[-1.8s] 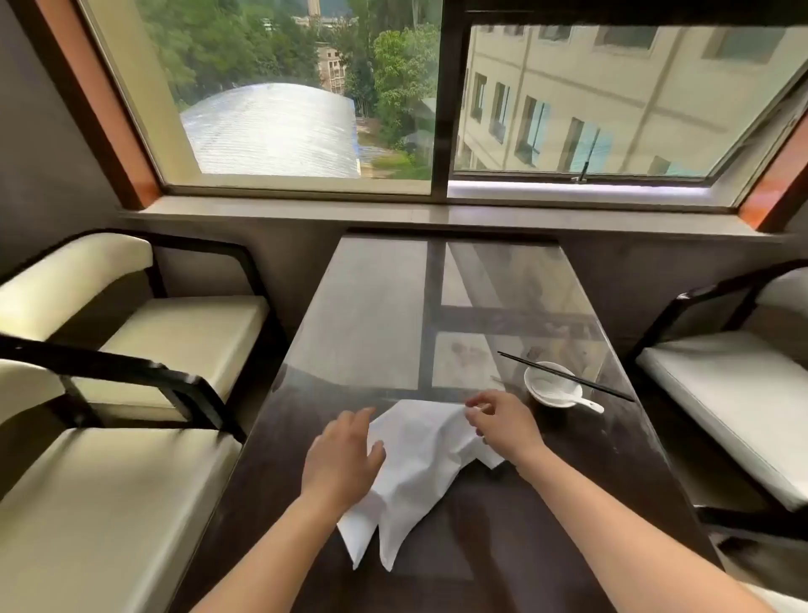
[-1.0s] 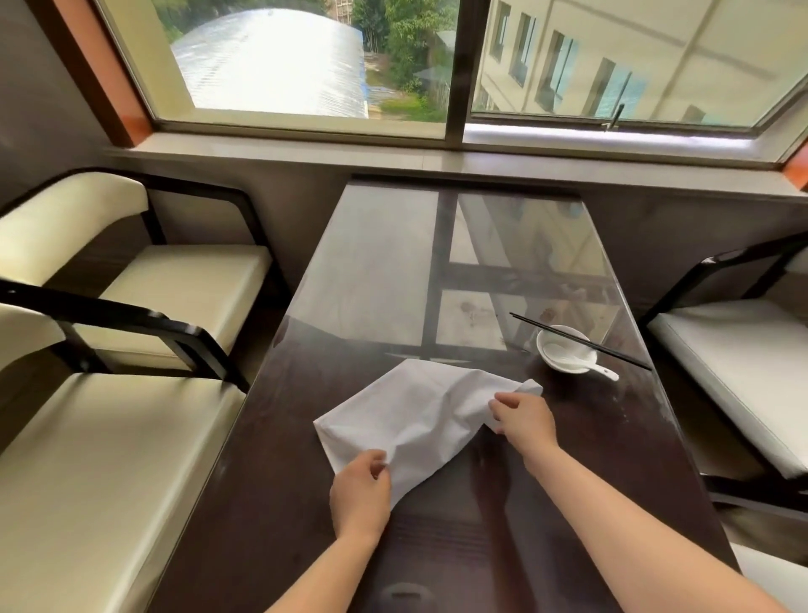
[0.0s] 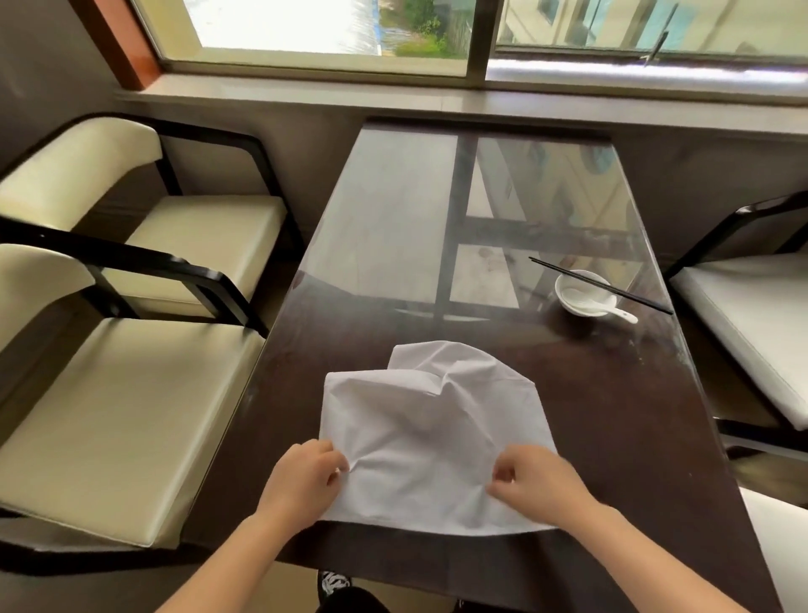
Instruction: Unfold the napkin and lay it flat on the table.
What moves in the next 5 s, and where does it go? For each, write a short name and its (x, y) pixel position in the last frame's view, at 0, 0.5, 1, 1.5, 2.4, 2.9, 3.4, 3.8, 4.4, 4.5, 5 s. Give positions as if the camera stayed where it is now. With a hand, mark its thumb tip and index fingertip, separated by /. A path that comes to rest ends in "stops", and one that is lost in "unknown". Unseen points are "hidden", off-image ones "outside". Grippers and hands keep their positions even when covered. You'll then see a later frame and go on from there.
white cloth napkin: (429, 445) (436, 448) (434, 447) (444, 452) (436, 448) (438, 409) (435, 408) (430, 399) (427, 394) (430, 391) (429, 387)
left hand: (338, 473)/(345, 473) (354, 370)/(341, 353) (346, 373)/(340, 361) (372, 370)/(368, 386) (358, 344)/(346, 359) (355, 338)/(356, 320) (351, 350)/(340, 337) (341, 354)/(340, 349) (325, 356)/(326, 348) (325, 355)/(326, 349) (388, 370)/(372, 339)
right hand: (491, 486)/(501, 491) (480, 345)/(483, 331) (468, 349)/(467, 355) (495, 379)/(498, 371) (490, 353)/(492, 351) (508, 327)/(498, 301) (533, 345)/(547, 342) (493, 363)/(498, 358) (521, 308)/(519, 310) (534, 292)/(528, 288) (471, 365)/(479, 334)

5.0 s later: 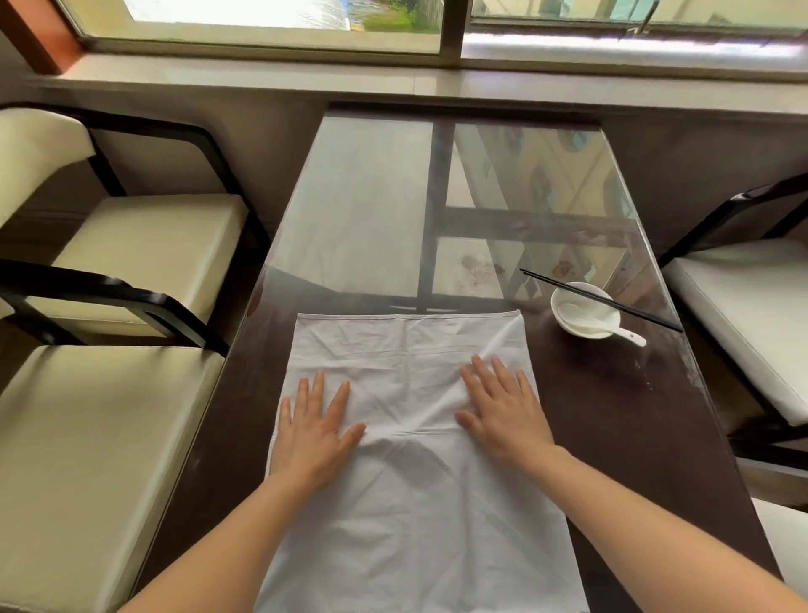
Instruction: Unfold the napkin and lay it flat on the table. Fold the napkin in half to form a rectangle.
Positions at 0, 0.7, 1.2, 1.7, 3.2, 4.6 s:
white cloth napkin: (412, 436) (413, 443) (413, 456) (418, 467) (427, 479) (424, 405)
left hand: (361, 422)/(342, 378) (317, 480)/(293, 438) (287, 586)/(272, 542) (261, 594)/(268, 569) (245, 483)/(238, 469) (320, 323)/(318, 327)
right hand: (460, 408)/(467, 365) (519, 477)/(544, 434) (557, 565)/(560, 518) (579, 602)/(563, 570) (600, 486)/(595, 498) (541, 350)/(543, 362)

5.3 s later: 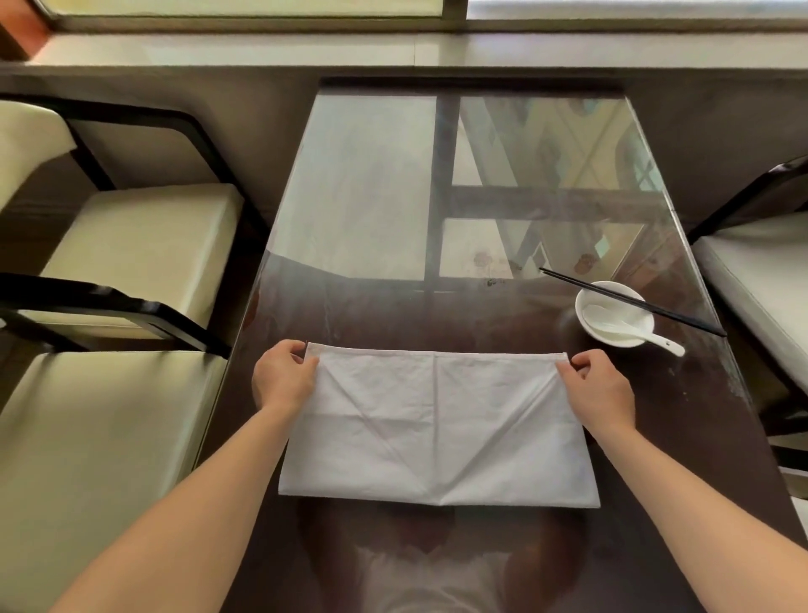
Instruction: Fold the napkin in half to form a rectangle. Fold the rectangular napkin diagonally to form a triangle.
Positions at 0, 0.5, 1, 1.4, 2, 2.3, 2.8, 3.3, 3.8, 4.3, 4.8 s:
white cloth napkin: (437, 426) (436, 424) (436, 427) (438, 429) (424, 468) (423, 484) (427, 489) (424, 523) (412, 502) (406, 487) (401, 488)
left hand: (311, 352)/(301, 344) (304, 415)/(288, 403) (295, 467)/(285, 461) (297, 472)/(284, 465) (259, 452)/(262, 439) (349, 523)/(356, 490) (417, 580)/(423, 558) outside/(400, 583) outside/(382, 575) outside/(380, 573) outside/(378, 572)
right hand: (563, 358)/(572, 365) (580, 427)/(588, 418) (576, 474)/(587, 475) (577, 484)/(600, 465) (562, 600)/(565, 585) outside outside outside (500, 482)/(507, 492) (477, 450)/(481, 461) (472, 442)/(484, 449)

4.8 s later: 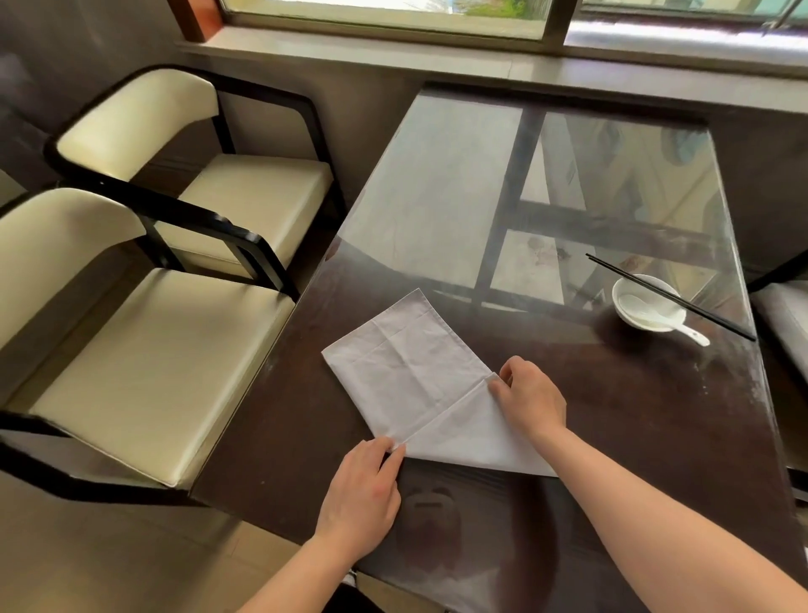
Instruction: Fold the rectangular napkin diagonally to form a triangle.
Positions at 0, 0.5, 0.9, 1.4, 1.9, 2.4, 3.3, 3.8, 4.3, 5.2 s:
white cloth napkin: (429, 394) (431, 395) (433, 393) (441, 394) (442, 394) (442, 393) (445, 396) (451, 379) (447, 373) (453, 365)
left hand: (389, 488)/(399, 451) (391, 490)/(396, 453) (410, 486)/(412, 441) (435, 504)/(428, 449) (436, 502)/(426, 451) (436, 504)/(423, 453) (425, 481)/(417, 439) (393, 464)/(376, 442) (356, 453)/(364, 455) (388, 449)/(406, 439)
right hand: (496, 375)/(506, 383) (501, 381)/(499, 383) (522, 402)/(520, 391) (582, 463)/(580, 469) (585, 473)/(594, 471) (581, 466)/(593, 478) (578, 381)/(589, 375) (555, 313)/(555, 324) (533, 344)/(535, 350) (453, 439)/(447, 419)

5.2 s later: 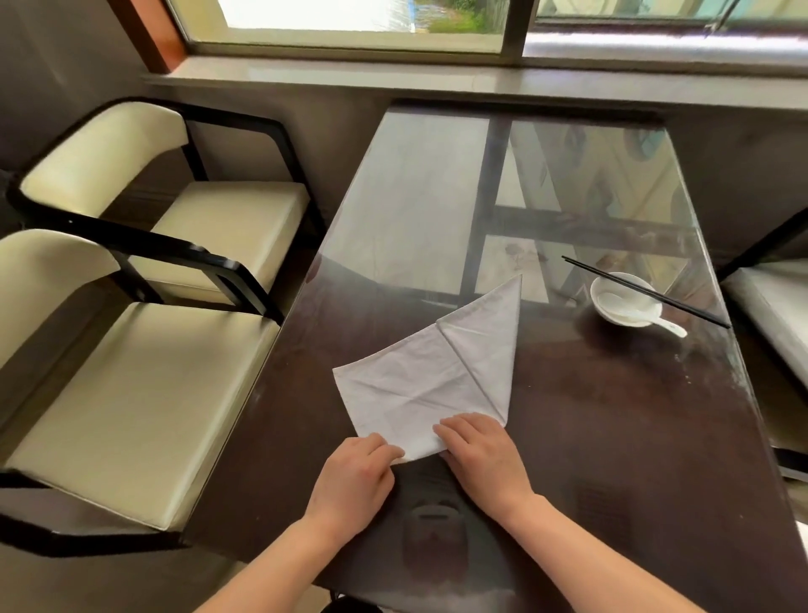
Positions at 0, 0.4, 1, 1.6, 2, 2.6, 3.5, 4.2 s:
white cloth napkin: (442, 379) (448, 400) (449, 402) (441, 405) (434, 404) (433, 402) (460, 400) (458, 402)
left hand: (384, 472)/(401, 459) (386, 493)/(384, 432) (352, 434)/(356, 422) (344, 450)/(344, 427) (341, 436)/(340, 439) (337, 442)/(344, 430) (436, 425)/(432, 380) (431, 427)/(428, 382)
right hand: (449, 454)/(441, 434) (460, 459)/(456, 457) (453, 418)/(459, 422) (450, 382)/(453, 393) (448, 379)/(451, 392) (450, 381)/(456, 385) (526, 484)/(518, 472) (527, 487)/(521, 469)

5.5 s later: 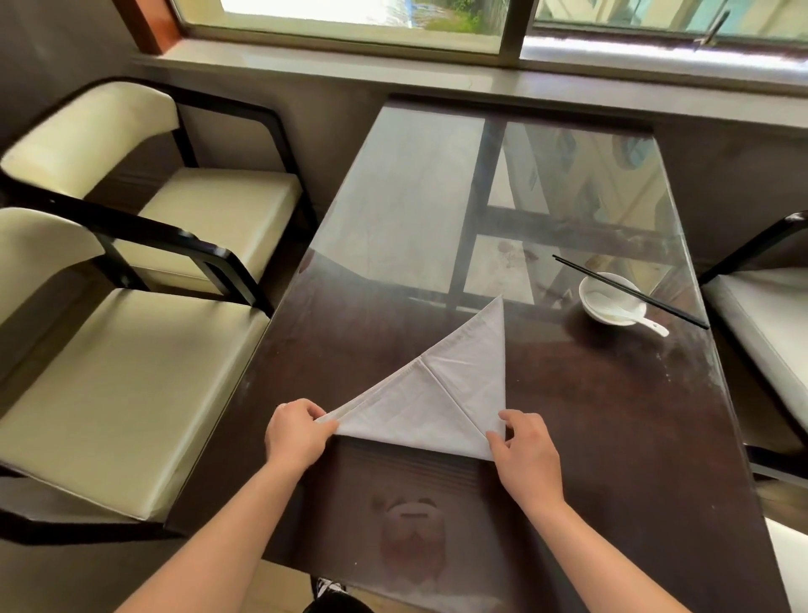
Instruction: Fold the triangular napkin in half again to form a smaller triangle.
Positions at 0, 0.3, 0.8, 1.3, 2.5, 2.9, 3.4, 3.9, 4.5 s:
white cloth napkin: (439, 394) (435, 396) (428, 393) (446, 374) (466, 356) (472, 366) (471, 374) (461, 367) (455, 360)
left hand: (332, 421)/(327, 423) (319, 414)/(317, 403) (319, 387)/(311, 370) (346, 344)/(345, 328) (488, 292)/(492, 277) (507, 306)/(508, 294) (460, 339)/(467, 317) (462, 407)/(438, 376) (451, 458)/(453, 408)
right hand: (492, 431)/(501, 413) (493, 441)/(496, 426) (451, 466)/(456, 446) (448, 453)/(447, 450) (468, 427)/(475, 411) (470, 428)/(480, 402) (490, 400)/(503, 386) (498, 311)/(505, 315) (498, 316)/(503, 306)

